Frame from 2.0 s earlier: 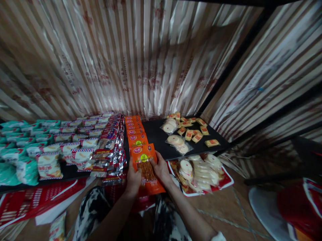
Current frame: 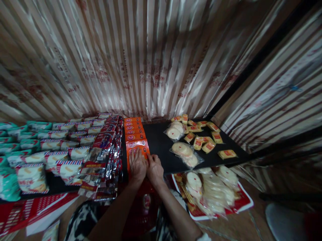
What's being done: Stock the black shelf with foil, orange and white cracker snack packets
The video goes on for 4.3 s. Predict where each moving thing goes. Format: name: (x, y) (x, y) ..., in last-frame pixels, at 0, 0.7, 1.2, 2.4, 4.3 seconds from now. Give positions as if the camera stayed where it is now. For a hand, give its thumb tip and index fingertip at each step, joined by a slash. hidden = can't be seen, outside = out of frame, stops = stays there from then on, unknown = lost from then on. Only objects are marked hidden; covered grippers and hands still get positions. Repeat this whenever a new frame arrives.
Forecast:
orange snack packet: (139, 164) (142, 172) (143, 174) (142, 174) (138, 173)
left hand: (142, 156)/(141, 149) (147, 161)/(144, 152) (146, 160)/(144, 152) (145, 159)/(141, 149) (143, 157)/(140, 149)
right hand: (148, 160)/(147, 155) (129, 147)/(127, 141) (130, 144)/(127, 139) (132, 142)/(136, 132) (125, 133)/(124, 127)

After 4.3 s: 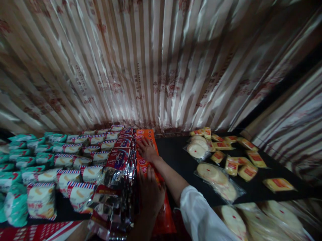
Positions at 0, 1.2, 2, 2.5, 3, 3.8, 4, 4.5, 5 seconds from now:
right hand: (138, 150)/(138, 142) (143, 164)/(135, 160) (138, 164)/(136, 159) (138, 166)/(136, 159) (147, 159)/(145, 154) (156, 162)/(154, 156) (156, 164)/(154, 156) (149, 158)/(151, 148) (145, 158)/(149, 149)

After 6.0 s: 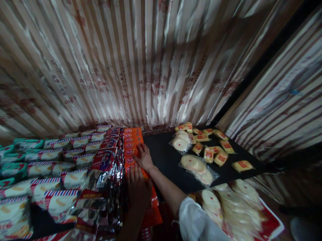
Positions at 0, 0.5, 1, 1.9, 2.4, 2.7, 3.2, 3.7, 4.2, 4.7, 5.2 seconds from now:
orange snack packet: (143, 197) (142, 197) (143, 197) (140, 193) stops
round white cracker packet: (192, 163) (192, 163) (192, 163) (192, 163) (192, 163) (192, 163) (193, 165) (188, 169) (194, 219) outside (181, 192)
left hand: (147, 178)/(141, 168) (147, 178)/(141, 167) (148, 178)/(141, 167) (153, 183)/(149, 170) (181, 198)/(184, 190) (194, 183)/(193, 171) (190, 174)/(193, 165) (183, 170)/(183, 165) (191, 230)/(187, 220) outside (176, 203)/(174, 197)
right hand: (134, 156)/(137, 146) (133, 156)/(137, 146) (144, 157)/(145, 149) (201, 216)/(193, 204) (214, 204)/(206, 193) (225, 206)/(216, 196) (224, 209)/(215, 200) (221, 212)/(211, 200) (216, 240)/(201, 214) outside (190, 196)/(185, 186)

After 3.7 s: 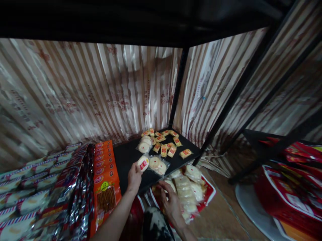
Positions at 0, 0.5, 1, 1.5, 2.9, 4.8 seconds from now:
round white cracker packet: (143, 163) (133, 190) (134, 210) (132, 178) (119, 144) (118, 143)
round white cracker packet: (143, 147) (143, 147) (143, 147) (143, 147) (143, 147) (132, 166)
left hand: (138, 165)/(140, 162) (126, 200)/(127, 196) (129, 231)/(131, 226) (128, 191)/(128, 187) (118, 145)/(119, 143) unknown
right hand: (162, 187)/(158, 182) (141, 201)/(141, 191) (137, 224)/(139, 208) (135, 181)/(136, 176) (122, 143)/(122, 142) (135, 160)/(134, 164)

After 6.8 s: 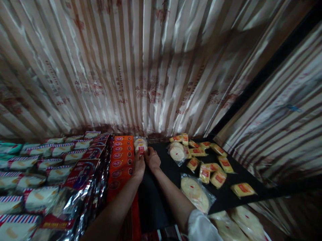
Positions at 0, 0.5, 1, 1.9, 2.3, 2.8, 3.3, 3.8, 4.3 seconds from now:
round white cracker packet: (177, 153) (177, 153) (176, 156) (150, 177) (161, 185) (153, 193) (149, 167) (144, 155) (144, 155)
right hand: (146, 151)/(148, 149) (159, 151)/(159, 146) (175, 158)/(177, 150) (161, 185)/(160, 181) (169, 185)/(167, 184) (161, 186)/(160, 178) (154, 167)/(153, 165) (149, 156)/(147, 155) (149, 156)/(149, 154)

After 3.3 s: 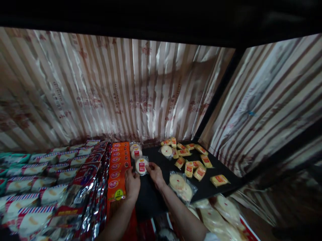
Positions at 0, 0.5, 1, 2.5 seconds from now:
round white cracker packet: (142, 165) (138, 156) (138, 156) (138, 161)
round white cracker packet: (178, 183) (178, 183) (178, 183) (151, 185)
left hand: (137, 173)/(135, 167) (139, 171)/(141, 161) (140, 170)/(142, 162) (146, 188)/(148, 181)
right hand: (146, 165)/(146, 165) (142, 158)/(141, 157) (142, 157)/(143, 156) (159, 180)/(157, 185)

